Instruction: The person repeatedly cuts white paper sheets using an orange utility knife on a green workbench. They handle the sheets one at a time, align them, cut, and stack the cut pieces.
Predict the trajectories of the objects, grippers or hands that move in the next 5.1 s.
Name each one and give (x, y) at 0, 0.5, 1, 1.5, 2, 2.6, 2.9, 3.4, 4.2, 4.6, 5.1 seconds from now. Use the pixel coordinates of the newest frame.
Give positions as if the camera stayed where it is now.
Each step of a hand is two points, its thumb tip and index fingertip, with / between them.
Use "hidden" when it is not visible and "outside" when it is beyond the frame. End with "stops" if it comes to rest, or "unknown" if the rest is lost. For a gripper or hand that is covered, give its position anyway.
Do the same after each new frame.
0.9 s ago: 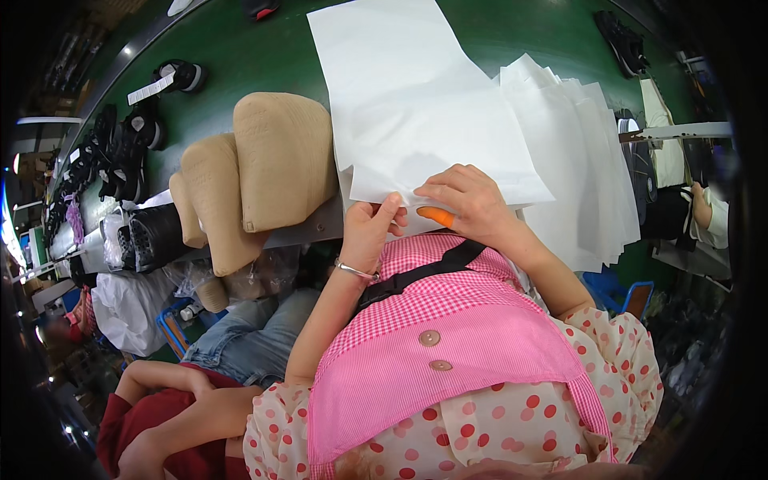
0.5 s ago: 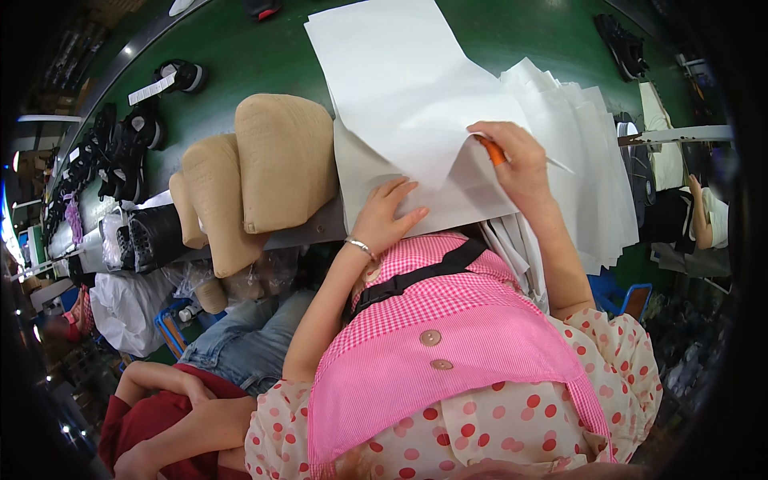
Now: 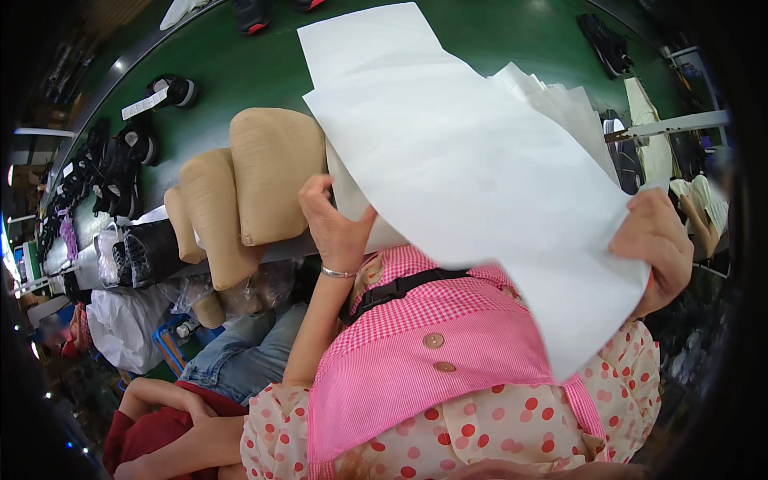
white paper sheet: (480, 180) (481, 150) (443, 164) (432, 172) (426, 178) (471, 168) (592, 181) (481, 126) (640, 186) (581, 190) (571, 195)
left hand: (377, 198)/(346, 176) (380, 238)/(381, 243) (359, 227)/(363, 233) (355, 246)/(357, 248) (350, 260)/(342, 254) (345, 215)/(348, 195) (413, 150)/(417, 120) (329, 123)/(333, 101) (505, 111)/(513, 87) (496, 159)/(495, 154) (492, 160)/(494, 156)
right hand: (620, 273)/(622, 248) (611, 91)/(610, 57) (543, 188)/(531, 190) (534, 212)/(532, 200) (527, 216)/(527, 207) (556, 186)/(546, 178) (642, 235)/(641, 214) (537, 194)/(530, 176) (665, 285)/(674, 278) (602, 293)/(610, 279) (520, 252)/(533, 225)

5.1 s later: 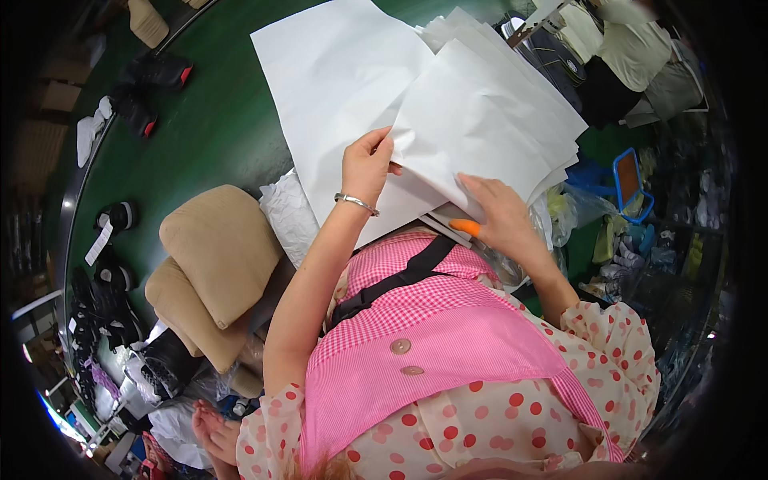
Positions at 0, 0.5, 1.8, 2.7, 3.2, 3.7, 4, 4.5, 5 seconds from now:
white paper sheet: (480, 132) (524, 132) (437, 113) (426, 136) stops
thin stack of white paper sheets: (348, 108) (370, 123) (170, 161) (341, 174) (323, 192) (319, 198) (318, 190) stops
left hand: (390, 137)/(394, 130) (390, 215)/(395, 179) (83, 235)/(83, 217) (353, 272)/(369, 240) (294, 300)/(298, 304) (312, 295)/(328, 286) (310, 299)/(331, 291) (312, 299)/(327, 298) (312, 307)/(294, 292)
right hand: (467, 210)/(466, 178) (560, 152)/(558, 138) (433, 162)/(420, 143) (470, 95)/(451, 93) (427, 235)/(415, 225) (343, 296)/(339, 283) (334, 288)/(334, 281) (332, 286)/(333, 282) (329, 265)/(336, 274)

